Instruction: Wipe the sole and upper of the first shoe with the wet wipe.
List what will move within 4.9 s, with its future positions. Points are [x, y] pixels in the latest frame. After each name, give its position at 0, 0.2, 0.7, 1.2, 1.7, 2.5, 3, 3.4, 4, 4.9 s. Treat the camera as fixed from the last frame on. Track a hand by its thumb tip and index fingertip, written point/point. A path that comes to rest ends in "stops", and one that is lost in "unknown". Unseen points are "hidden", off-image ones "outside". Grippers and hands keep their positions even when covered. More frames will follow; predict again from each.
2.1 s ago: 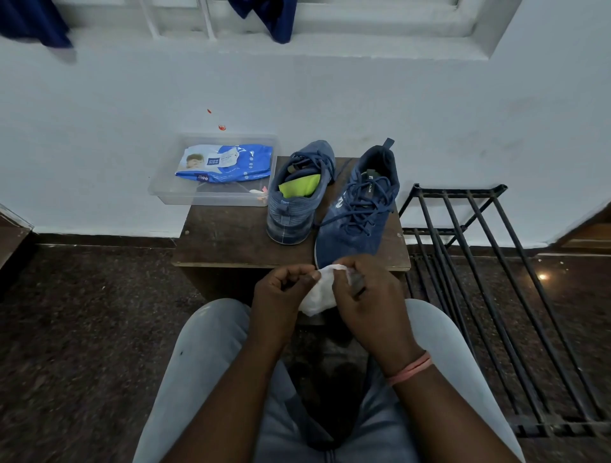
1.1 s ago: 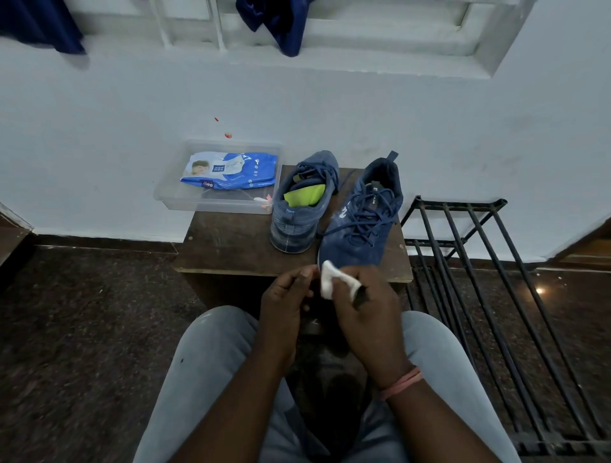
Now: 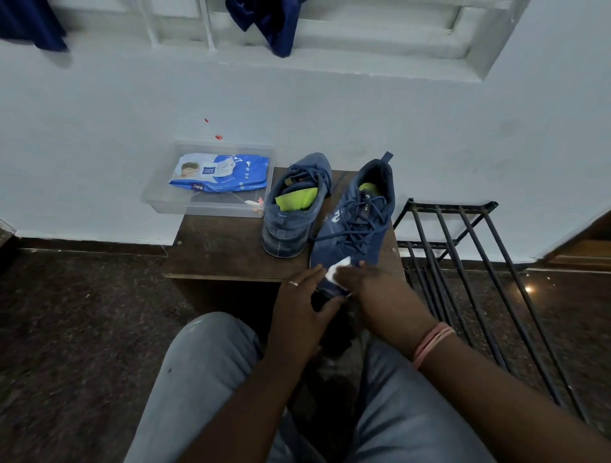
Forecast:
white wet wipe: [336, 272] [329, 276] [344, 264] [344, 267] [324, 272] [324, 264] [334, 253] [370, 273] [379, 274] [336, 248]
blue sneaker with white sole: [355, 225] [357, 222] [356, 226] [357, 225] [361, 223] [362, 222] [360, 223] [377, 229] [399, 238] [354, 254]
left hand: [340, 298]/[323, 270] [330, 301]/[319, 269] [341, 299]/[324, 271] [338, 298]/[321, 268] [337, 293]/[315, 263] [337, 292]/[316, 261] [335, 294]/[315, 264] [327, 266]/[343, 271] [368, 248]/[378, 256] [335, 291]/[323, 268]
right hand: [347, 307]/[335, 289] [335, 310]/[325, 294] [360, 290]/[350, 266] [351, 278]/[348, 272] [335, 272]/[334, 273] [336, 266]/[336, 271] [341, 250]/[343, 255] [369, 274]/[368, 275] [381, 274]/[380, 272] [344, 256]/[336, 246]

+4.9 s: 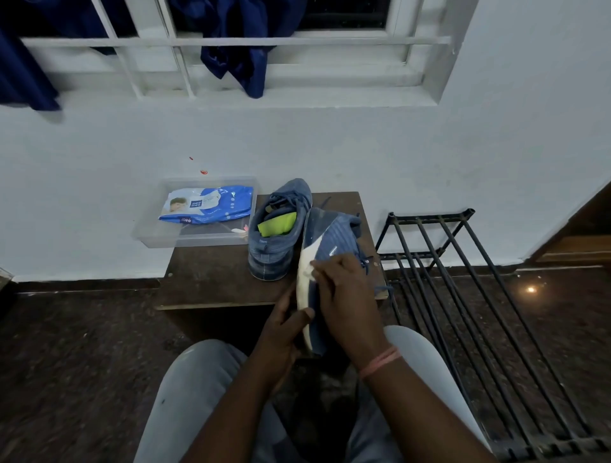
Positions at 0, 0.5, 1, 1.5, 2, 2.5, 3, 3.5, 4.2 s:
white wet wipe: [314, 268] [308, 266] [306, 271] [295, 272] [316, 263] [296, 288] [288, 314] [335, 288] [329, 275]
blue sneaker with white sole: [332, 272] [328, 274] [325, 273] [319, 270] [316, 274] [317, 271] [317, 272] [326, 298] [322, 295]
left hand: [317, 310]/[307, 288] [312, 308]/[306, 286] [307, 305]/[305, 286] [295, 299]/[311, 295] [299, 301]/[310, 295] [293, 300]/[308, 299] [290, 300]/[311, 297] [297, 304]/[320, 305] [287, 297]/[314, 305]
right hand: [322, 275]/[314, 267] [314, 264]/[309, 262] [314, 272]/[309, 271] [303, 271]/[301, 274] [324, 264]/[321, 269] [301, 272]/[295, 277] [287, 293]/[286, 301] [336, 295]/[330, 279] [340, 278]/[337, 283]

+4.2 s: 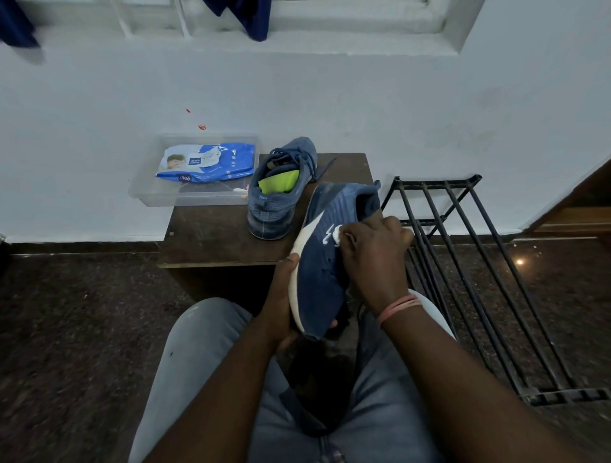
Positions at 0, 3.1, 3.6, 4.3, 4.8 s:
white wet wipe: [338, 234] [309, 240] [298, 254] [313, 283] [315, 233]
blue sneaker with white sole: [330, 254] hidden hidden [327, 265] [318, 270]
right hand: [350, 237]/[346, 242] [319, 261]/[307, 251] [311, 264]/[304, 265] [310, 270]/[309, 273] [326, 232]/[321, 218]

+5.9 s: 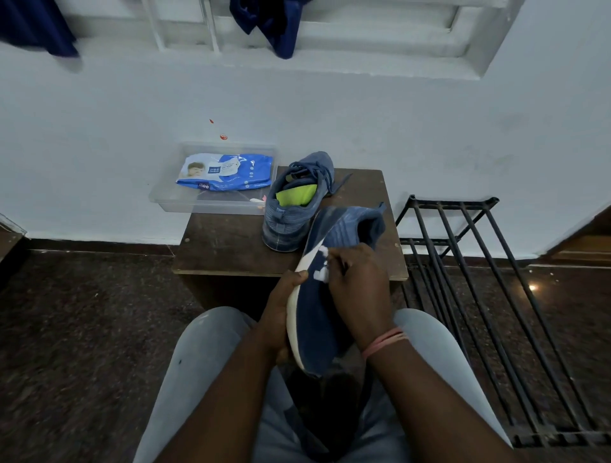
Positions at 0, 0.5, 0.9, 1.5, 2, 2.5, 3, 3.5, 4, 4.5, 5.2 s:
white wet wipe: [323, 263] [311, 268] [343, 246] [343, 245] [346, 247] [320, 273] [316, 275] [310, 283] [318, 266] [339, 243] [311, 284]
right hand: [333, 259]/[328, 258] [324, 256]/[319, 272] [361, 246]/[352, 242] [351, 246]/[352, 256] [354, 250]/[354, 268] [331, 282]/[329, 295] [329, 287]/[324, 299] [324, 294]/[320, 304] [329, 276]/[325, 285] [348, 252]/[348, 261] [323, 290]/[320, 303]

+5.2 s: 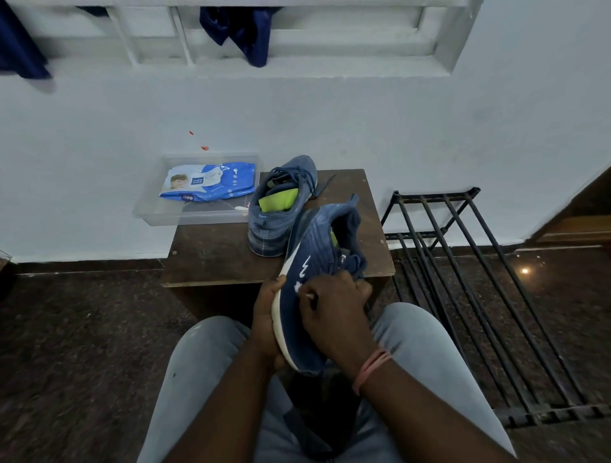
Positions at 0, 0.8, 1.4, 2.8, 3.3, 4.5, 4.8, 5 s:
white wet wipe: [299, 287] [310, 272] [337, 264] [327, 242] [299, 266] [296, 248] [317, 211] [298, 269]
blue sneaker with white sole: [317, 282] [319, 281] [326, 294] [324, 288] [314, 297] [312, 278] [321, 287] [310, 283]
left hand: [286, 281]/[324, 272] [289, 281]/[321, 273] [298, 275]/[330, 278] [288, 207]/[331, 231] [293, 217]/[328, 229] [283, 206]/[323, 214] [299, 211]/[330, 222] [282, 214]/[313, 220]
right hand: [311, 293]/[310, 305] [322, 278]/[321, 288] [340, 262]/[343, 268] [326, 255]/[319, 248] [303, 262]/[299, 262] [299, 246]/[293, 246] [325, 212]/[325, 217] [306, 266]/[299, 268]

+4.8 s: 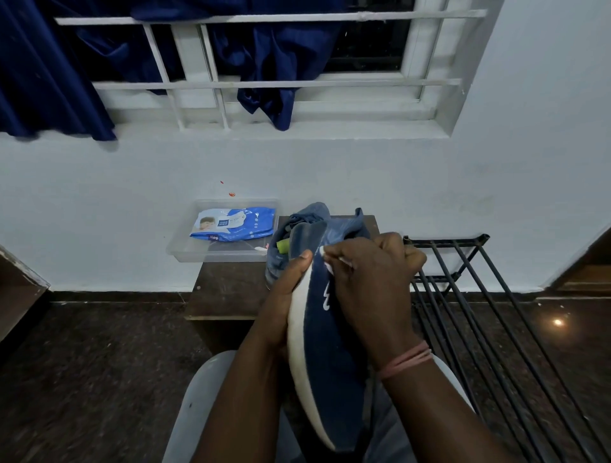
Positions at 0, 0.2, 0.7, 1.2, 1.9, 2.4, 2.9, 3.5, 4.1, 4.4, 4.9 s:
white wet wipe: [327, 256] [309, 307] [317, 273] [332, 265] [376, 290] [393, 271] [396, 293] [365, 314] [363, 308] [345, 311] [367, 313]
blue sneaker with white sole: [329, 325] [319, 321] [322, 325] [335, 327] [341, 325] [358, 281] [357, 287] [332, 293] [317, 300] stops
left hand: [311, 255]/[339, 266] [297, 257]/[324, 263] [307, 262]/[337, 268] [317, 265]/[340, 267] [347, 265]/[362, 276] [306, 245]/[307, 268] [373, 308]/[380, 314] [352, 308]/[362, 309] [343, 315]/[347, 304] [335, 314]/[359, 308] [326, 313]/[365, 311]
right hand: [334, 257]/[333, 262] [316, 305]/[310, 307] [324, 269]/[321, 279] [340, 261]/[338, 268] [377, 289]/[378, 288] [391, 270]/[394, 269] [388, 294]/[381, 284] [365, 321]/[361, 313] [371, 312]/[366, 299] [347, 317]/[341, 319] [374, 319]/[371, 322]

